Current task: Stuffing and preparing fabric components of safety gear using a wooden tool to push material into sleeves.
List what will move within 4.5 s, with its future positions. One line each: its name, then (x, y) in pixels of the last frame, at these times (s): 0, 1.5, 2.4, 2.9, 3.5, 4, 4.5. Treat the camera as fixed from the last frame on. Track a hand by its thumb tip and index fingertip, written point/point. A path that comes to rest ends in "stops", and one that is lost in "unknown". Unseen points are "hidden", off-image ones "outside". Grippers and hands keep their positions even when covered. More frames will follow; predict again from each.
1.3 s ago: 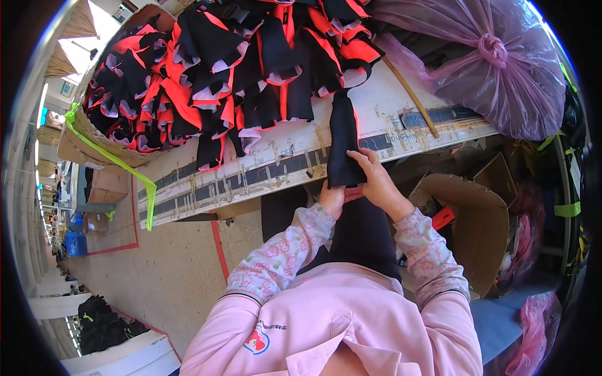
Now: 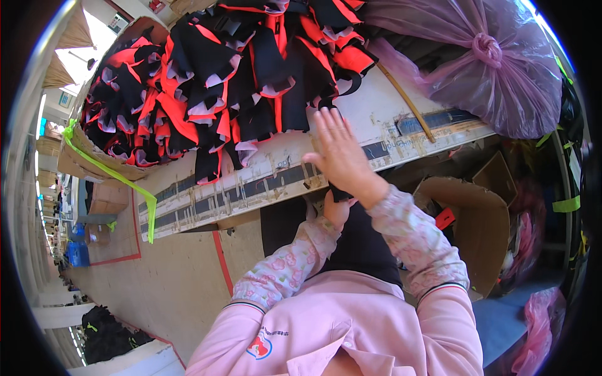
black fabric sleeve with orange trim: (337, 160) (348, 150) (347, 154) (347, 152) (353, 149) (327, 142) (326, 148)
wooden stick: (406, 101) (409, 178) (377, 202) (373, 212) (367, 197) (427, 147) (398, 86)
left hand: (346, 184)/(349, 178) (356, 181)/(365, 180) (361, 191)/(369, 191) (362, 184)/(371, 187) (361, 183)/(368, 188) (341, 174)/(351, 174) (341, 181)/(350, 182)
right hand: (314, 158)/(324, 119) (440, 229)/(437, 234) (384, 210)/(386, 223) (384, 240)/(378, 252) (368, 208)/(364, 219) (437, 202)/(434, 207) (438, 56)/(436, 54)

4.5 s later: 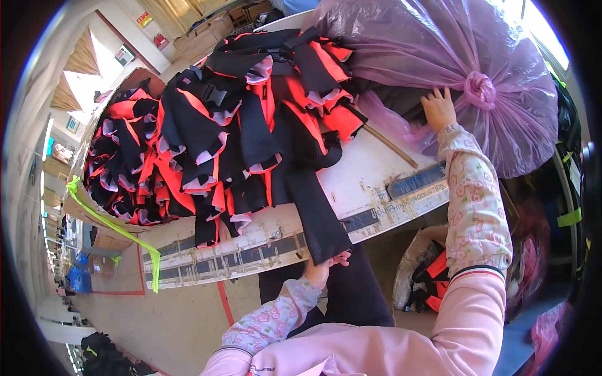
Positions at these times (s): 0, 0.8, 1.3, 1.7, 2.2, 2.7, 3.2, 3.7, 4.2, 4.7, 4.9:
black fabric sleeve with orange trim: (318, 216) (325, 215) (324, 218) (346, 228) (344, 217) (341, 214) (339, 209) (336, 207) (332, 211) (326, 211) (326, 217)
gray foam pad: hidden (351, 318) (339, 272) (347, 282) hidden hidden hidden hidden hidden hidden hidden
left hand: (332, 248)/(342, 248) (346, 254)/(352, 247) (343, 247)/(356, 241) (354, 253)/(364, 247) (359, 254)/(362, 248) (349, 251)/(354, 248) (346, 244)/(352, 240) (349, 249)/(354, 247) (339, 246)/(341, 245) (337, 249)/(345, 252) (341, 255)/(346, 258)
right hand: (429, 105)/(427, 102) (405, 321)/(397, 332) (366, 290)/(357, 278) (366, 286)/(359, 270) (355, 261)/(357, 260) (343, 251)/(337, 241) (339, 250)/(342, 246) (337, 257)/(345, 260) (345, 257)/(333, 242) (332, 255)/(332, 235) (313, 235)/(321, 203)

